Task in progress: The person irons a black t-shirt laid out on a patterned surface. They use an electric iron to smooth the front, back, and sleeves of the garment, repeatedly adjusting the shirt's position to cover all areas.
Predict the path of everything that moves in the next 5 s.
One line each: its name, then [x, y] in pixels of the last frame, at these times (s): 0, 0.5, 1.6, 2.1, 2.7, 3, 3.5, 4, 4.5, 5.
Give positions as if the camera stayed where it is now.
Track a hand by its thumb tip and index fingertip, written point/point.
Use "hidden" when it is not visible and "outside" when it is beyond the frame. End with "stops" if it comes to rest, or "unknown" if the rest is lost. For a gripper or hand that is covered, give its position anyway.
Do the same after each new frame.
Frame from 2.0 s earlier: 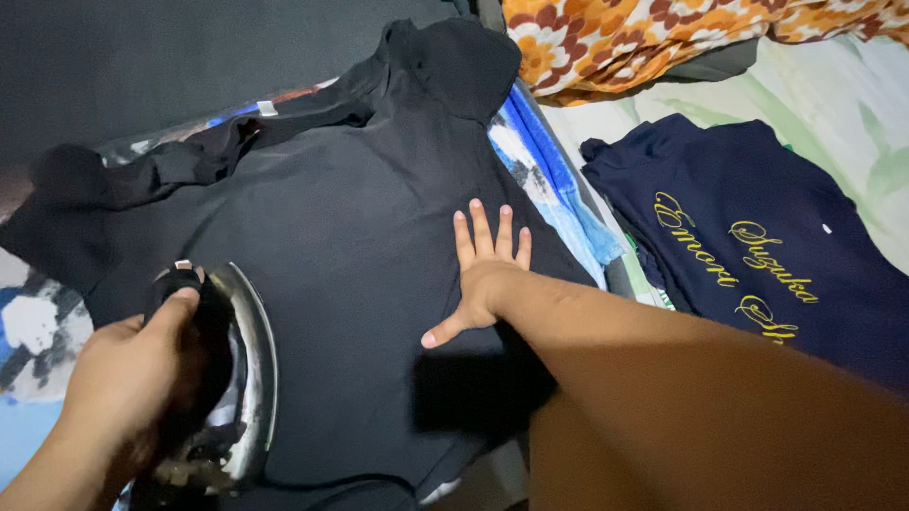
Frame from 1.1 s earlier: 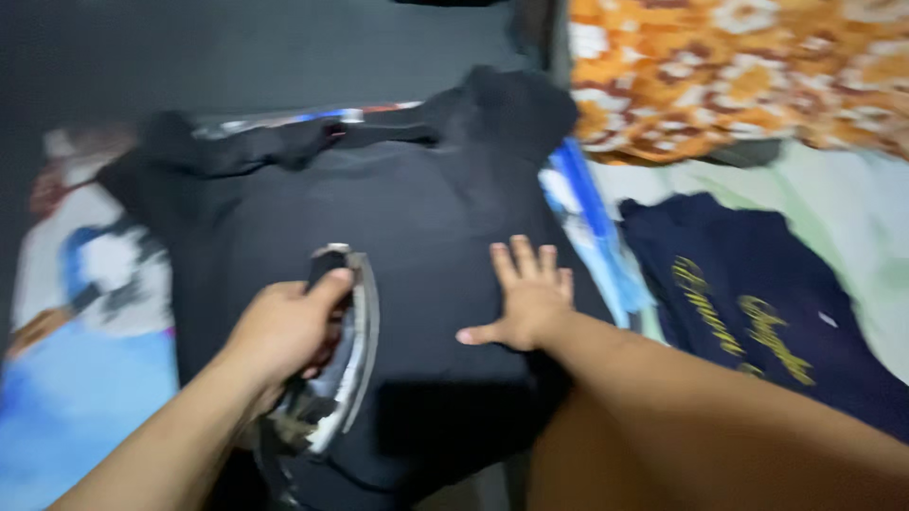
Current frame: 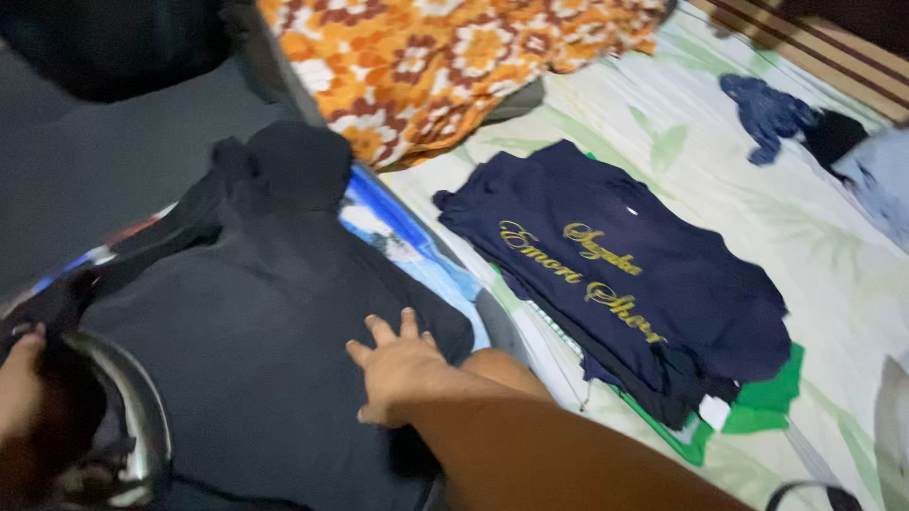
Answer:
electric iron: [92, 426] outside outside outside [59, 433] outside [147, 383] [147, 385] [145, 386] [160, 384]
left hand: [39, 326]/[72, 352] [63, 469]/outside outside outside outside/[17, 388] [135, 432]/[167, 478] [75, 286]/[119, 330] [83, 290]/[126, 334] [79, 285]/[114, 335] [92, 287]/[112, 330]
right hand: [362, 421]/[350, 345] [280, 359]/[298, 289] [285, 363]/[285, 296] stops

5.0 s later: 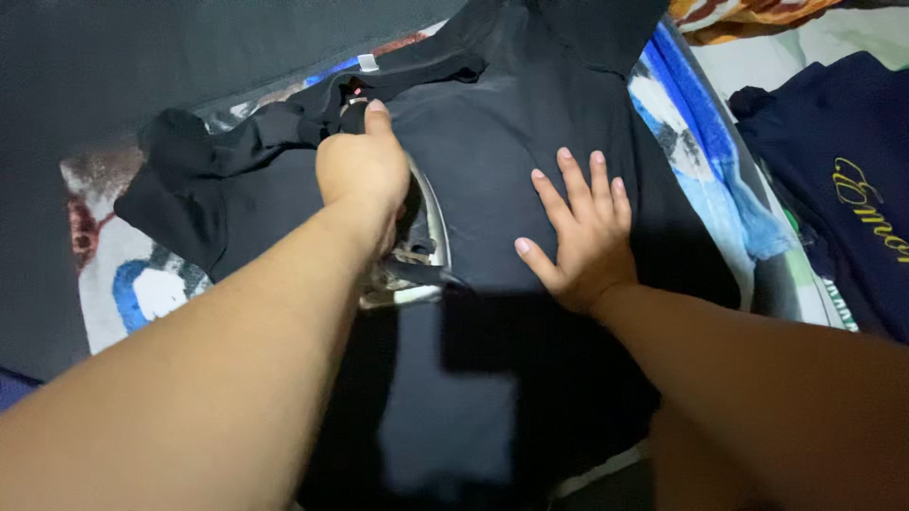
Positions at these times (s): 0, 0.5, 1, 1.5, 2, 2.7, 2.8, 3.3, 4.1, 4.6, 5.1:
electric iron: [401, 220] [401, 214] [398, 217] [447, 330] [448, 169] [543, 179] [570, 209] [602, 165] [368, 364] [338, 265] [341, 328]
black t-shirt: [447, 267] [447, 267] [447, 267] [447, 267] [447, 267] [447, 267] [447, 267] [455, 256] [443, 288] stops
left hand: [376, 98]/[372, 150] [376, 105]/[371, 161] [378, 98]/[369, 155] [440, 225]/[440, 298] [433, 47]/[441, 110] [563, 78]/[543, 140] [601, 121]/[567, 177] [677, 77]/[604, 147] [355, 266]/[362, 323] [332, 178]/[343, 236] [312, 237]/[321, 285]
right hand: [519, 243]/[537, 172] [518, 245]/[537, 175] [514, 243]/[537, 174] [593, 198]/[616, 129] [596, 199]/[620, 130] [646, 172]/[660, 120] [651, 166]/[673, 113] [669, 198]/[668, 172] [614, 272]/[640, 137] [565, 319]/[574, 182] [562, 318]/[571, 182]

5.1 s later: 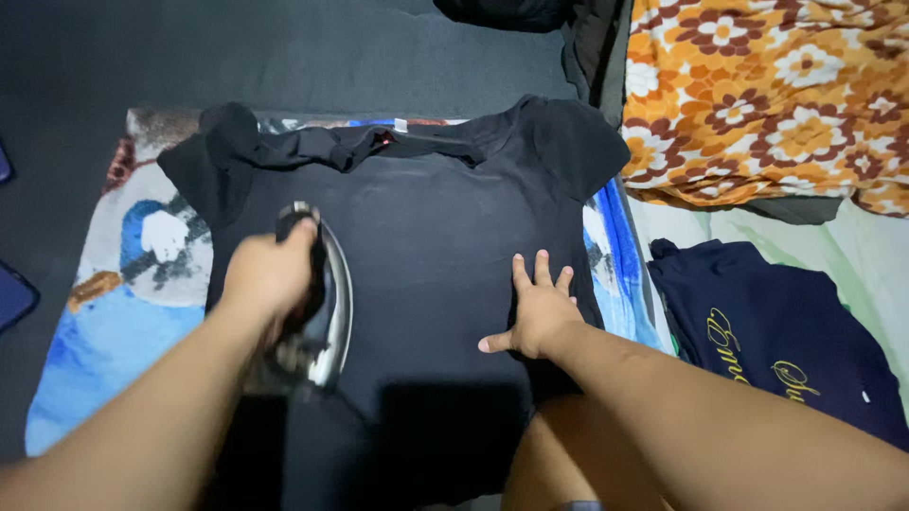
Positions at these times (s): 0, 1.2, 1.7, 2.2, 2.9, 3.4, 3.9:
electric iron: [305, 302] [293, 320] [290, 315] [289, 315] [265, 283] [254, 258] [301, 358]
black t-shirt: [391, 305] [413, 313] [422, 294] stops
left hand: [314, 221]/[302, 264] [308, 232]/[283, 267] [302, 235]/[279, 268] [295, 244]/[275, 277] [251, 200]/[251, 256] [247, 173]/[247, 220] [304, 282]/[290, 333]
right hand: [484, 354]/[522, 253] [684, 315]/[672, 307] [652, 350]/[678, 285] [488, 283]/[519, 235] stops

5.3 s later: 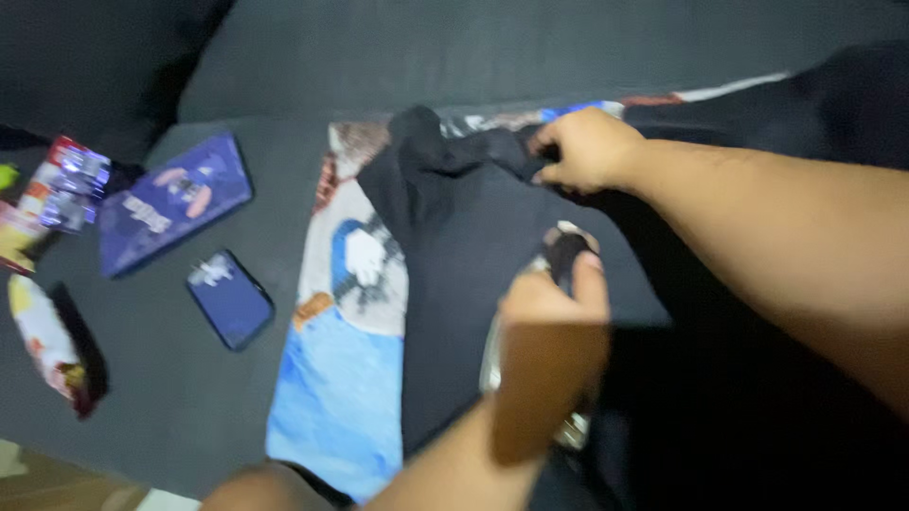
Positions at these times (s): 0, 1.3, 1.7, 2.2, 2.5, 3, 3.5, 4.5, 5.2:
electric iron: [551, 338] [522, 184] [467, 234] [515, 273] [587, 291] [599, 219] [600, 219] [714, 275] [771, 235]
black t-shirt: [618, 298] [651, 306] [651, 306] [651, 306] [651, 306] [637, 309] stops
left hand: [594, 251]/[578, 269] [549, 80]/[536, 136] [473, 142]/[462, 192] [519, 179]/[523, 216] [610, 191]/[594, 252] [628, 94]/[603, 144] [625, 99]/[620, 161] [776, 182]/[735, 239] [849, 117]/[810, 174]
right hand: [549, 166]/[541, 140] [698, 299]/[812, 219] [699, 286]/[800, 215] [705, 282]/[802, 213] [706, 283]/[798, 218] [734, 118]/[769, 69] [793, 213]/[841, 158] [821, 246]/outside outside

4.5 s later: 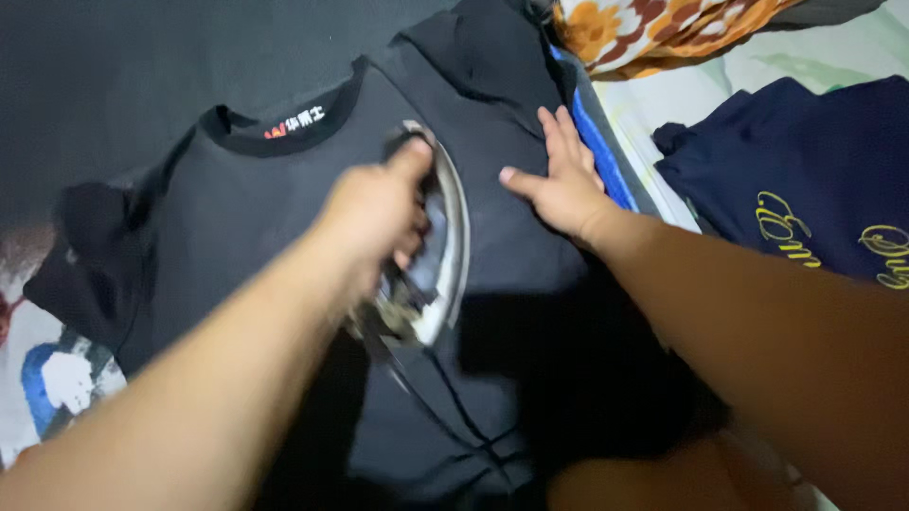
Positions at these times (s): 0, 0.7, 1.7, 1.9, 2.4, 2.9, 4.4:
electric iron: [416, 244] [449, 191] [296, 260] [264, 267] [236, 394] [208, 261] [200, 476]
left hand: [415, 150]/[421, 206] [445, 77]/[446, 131] [266, 154]/[282, 216] [240, 151]/[253, 225] [190, 298]/[209, 343] [156, 154]/[190, 219] [166, 383]/[187, 452]
right hand: [500, 180]/[542, 110] [552, 130]/[554, 114] [499, 174]/[562, 113] [499, 177]/[560, 112] [354, 301]/[344, 220] [359, 307]/[356, 234] [361, 303]/[359, 231]

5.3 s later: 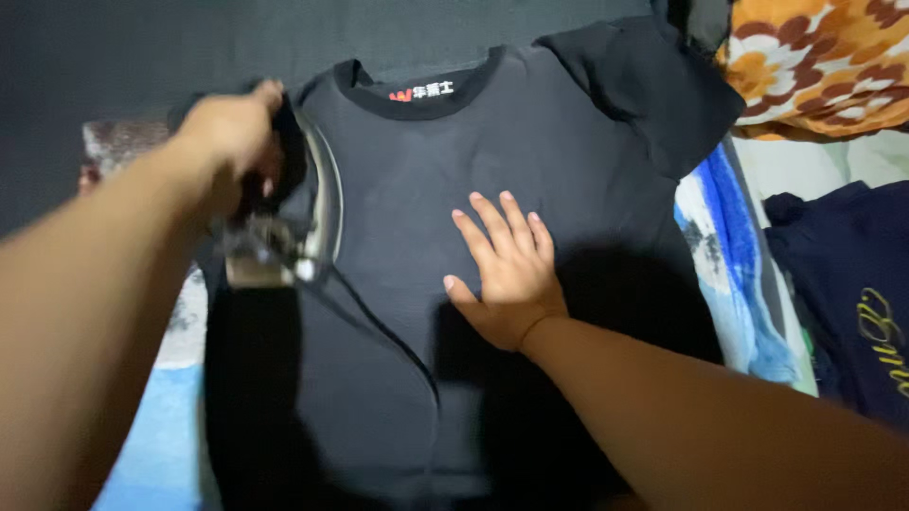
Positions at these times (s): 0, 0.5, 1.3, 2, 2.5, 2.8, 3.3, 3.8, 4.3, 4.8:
electric iron: [284, 199] [272, 361] [329, 299] [352, 157] [289, 367] [294, 333] [326, 161] [258, 353] [104, 375] outside
black t-shirt: [447, 284] [447, 284] [447, 284] [447, 284] [447, 284] [447, 284] [447, 284] [447, 284] [436, 313] [418, 342]
left hand: [276, 81]/[280, 153] [254, 269]/[249, 352] [328, 206]/[318, 268] [360, 42]/[356, 106] [286, 266]/[282, 324] [280, 237]/[283, 290] [316, 45]/[324, 105] [273, 216]/[268, 281] [74, 255]/[104, 313] outside/[471, 484]
right hand: [451, 284]/[458, 213] [450, 283]/[459, 212] [451, 276]/[460, 208] [456, 274]/[464, 208] [454, 272]/[464, 208] [454, 274]/[462, 212] [463, 272]/[462, 209] [461, 275]/[466, 216] [671, 390]/[719, 326] [634, 328]/[611, 312]

